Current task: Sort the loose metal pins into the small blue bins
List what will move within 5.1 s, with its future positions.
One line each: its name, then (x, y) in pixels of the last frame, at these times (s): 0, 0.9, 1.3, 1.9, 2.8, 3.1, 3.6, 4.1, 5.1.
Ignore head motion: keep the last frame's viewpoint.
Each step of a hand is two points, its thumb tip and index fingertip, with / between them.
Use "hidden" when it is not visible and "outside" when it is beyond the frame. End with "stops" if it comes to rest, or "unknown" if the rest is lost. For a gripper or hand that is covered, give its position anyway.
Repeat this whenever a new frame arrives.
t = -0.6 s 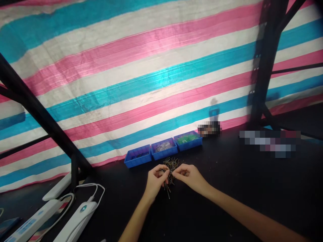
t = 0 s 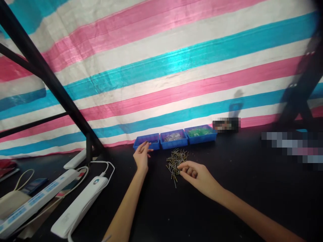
left hand: (148, 144)/(146, 142) (171, 160)/(171, 164) (179, 170)/(179, 168) (176, 183)/(171, 172) (182, 169)/(179, 168) (187, 172)/(186, 172) (181, 162)/(181, 163) (185, 165)/(185, 166) (187, 171)/(185, 169)
right hand: (183, 172)/(179, 170) (181, 184)/(176, 182) (186, 174)/(181, 167) (188, 172)/(184, 170) (187, 168)/(183, 166) (184, 166)/(182, 162) (186, 164)/(183, 157) (184, 168)/(182, 166) (184, 164)/(184, 165)

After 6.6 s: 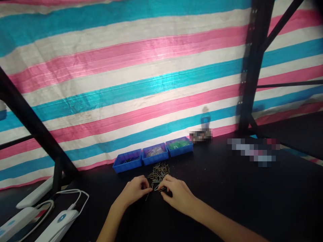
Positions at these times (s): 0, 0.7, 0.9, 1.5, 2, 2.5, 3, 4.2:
thin metal pin: hidden hidden (151, 177) (162, 179) (163, 177) (161, 176) (163, 178) (146, 167)
left hand: (152, 190)/(148, 190) (147, 183)/(147, 183) (148, 178)/(149, 180) (162, 180)/(162, 181) (162, 178)/(163, 178) (161, 179)/(161, 178) (168, 186)/(168, 183) (145, 169)/(146, 166)
right hand: (164, 192)/(159, 191) (166, 192)/(161, 191) (166, 191)/(161, 190) (166, 180)/(163, 179) (165, 179)/(164, 181) (164, 179)/(161, 175) (164, 178)/(163, 180) (165, 175)/(163, 173)

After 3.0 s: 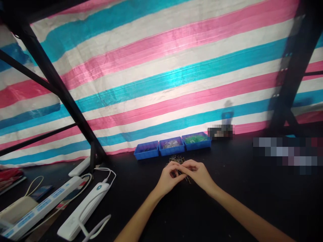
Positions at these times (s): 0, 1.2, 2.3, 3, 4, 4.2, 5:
thin metal pin: (180, 167) (163, 156) hidden hidden hidden hidden hidden
thin metal pin: hidden hidden hidden hidden (164, 164) (164, 163) (170, 157)
left hand: (186, 175)/(185, 172) (164, 158)/(163, 156) (163, 177)/(160, 178) (170, 187)/(170, 185) (162, 167)/(164, 169) (162, 163)/(164, 164) (170, 161)/(172, 161)
right hand: (182, 168)/(180, 169) (182, 165)/(180, 163) (184, 166)/(182, 164) (186, 171)/(181, 171) (168, 160)/(167, 163) (169, 165)/(167, 165) (172, 157)/(171, 158)

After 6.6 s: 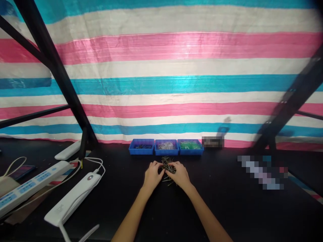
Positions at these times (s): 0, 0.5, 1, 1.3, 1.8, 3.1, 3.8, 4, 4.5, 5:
small bunch of metal pins: hidden hidden (169, 164) (168, 164) (165, 163) (168, 166) (150, 150) (147, 148) hidden hidden
left hand: (164, 169)/(165, 166) (164, 171)/(165, 170) (167, 167)/(168, 167) (168, 167)/(167, 165) (164, 163)/(163, 161) (170, 170)/(169, 168) (151, 152)/(149, 148) (148, 149)/(147, 146) (152, 152)/(154, 149) (160, 158)/(163, 156)
right hand: (169, 171)/(168, 165) (170, 167)/(168, 167) (171, 162)/(169, 161) (170, 164)/(168, 163) (169, 164)/(165, 162) (169, 164)/(167, 164) (165, 174)/(164, 174) (163, 177)/(162, 177) (162, 184)/(162, 178) (164, 179)/(161, 177)

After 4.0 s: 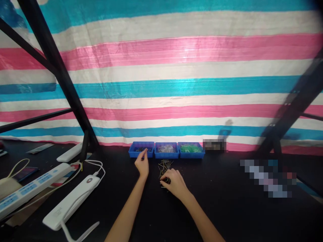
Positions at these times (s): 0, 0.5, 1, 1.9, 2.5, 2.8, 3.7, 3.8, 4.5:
small bunch of metal pins: hidden hidden hidden hidden (169, 164) (168, 165) (166, 165) (165, 163) (146, 155)
left hand: (147, 152)/(147, 148) (151, 155)/(153, 152) (159, 161)/(163, 159) (159, 163)/(162, 162) (168, 168)/(170, 168) (168, 167)/(169, 167) (166, 165)/(166, 165) (165, 164)/(166, 164) (147, 155)/(146, 152)
right hand: (162, 181)/(161, 181) (161, 188)/(161, 182) (162, 182)/(160, 181) (166, 174)/(163, 171) (170, 165)/(168, 162) (170, 165)/(169, 163) (166, 169)/(165, 168) (169, 166)/(167, 166) (164, 174)/(162, 173)

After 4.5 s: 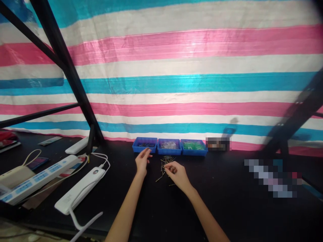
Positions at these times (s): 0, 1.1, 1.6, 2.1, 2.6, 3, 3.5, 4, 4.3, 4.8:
small bunch of metal pins: hidden hidden (171, 160) (169, 160) (168, 161) (170, 159) (170, 163) (156, 152) (149, 148) hidden
left hand: (150, 150)/(149, 148) (151, 150)/(149, 144) (159, 154)/(160, 151) (168, 160)/(169, 160) (168, 160)/(169, 161) (168, 161)/(169, 160) (172, 167)/(172, 165) (158, 154)/(157, 150) (150, 150)/(149, 147) (154, 150)/(149, 143)
right hand: (167, 169)/(165, 168) (162, 180)/(161, 180) (172, 161)/(170, 162) (170, 162)/(169, 163) (168, 165)/(167, 164) (173, 160)/(172, 159) (171, 161)/(170, 161) stops

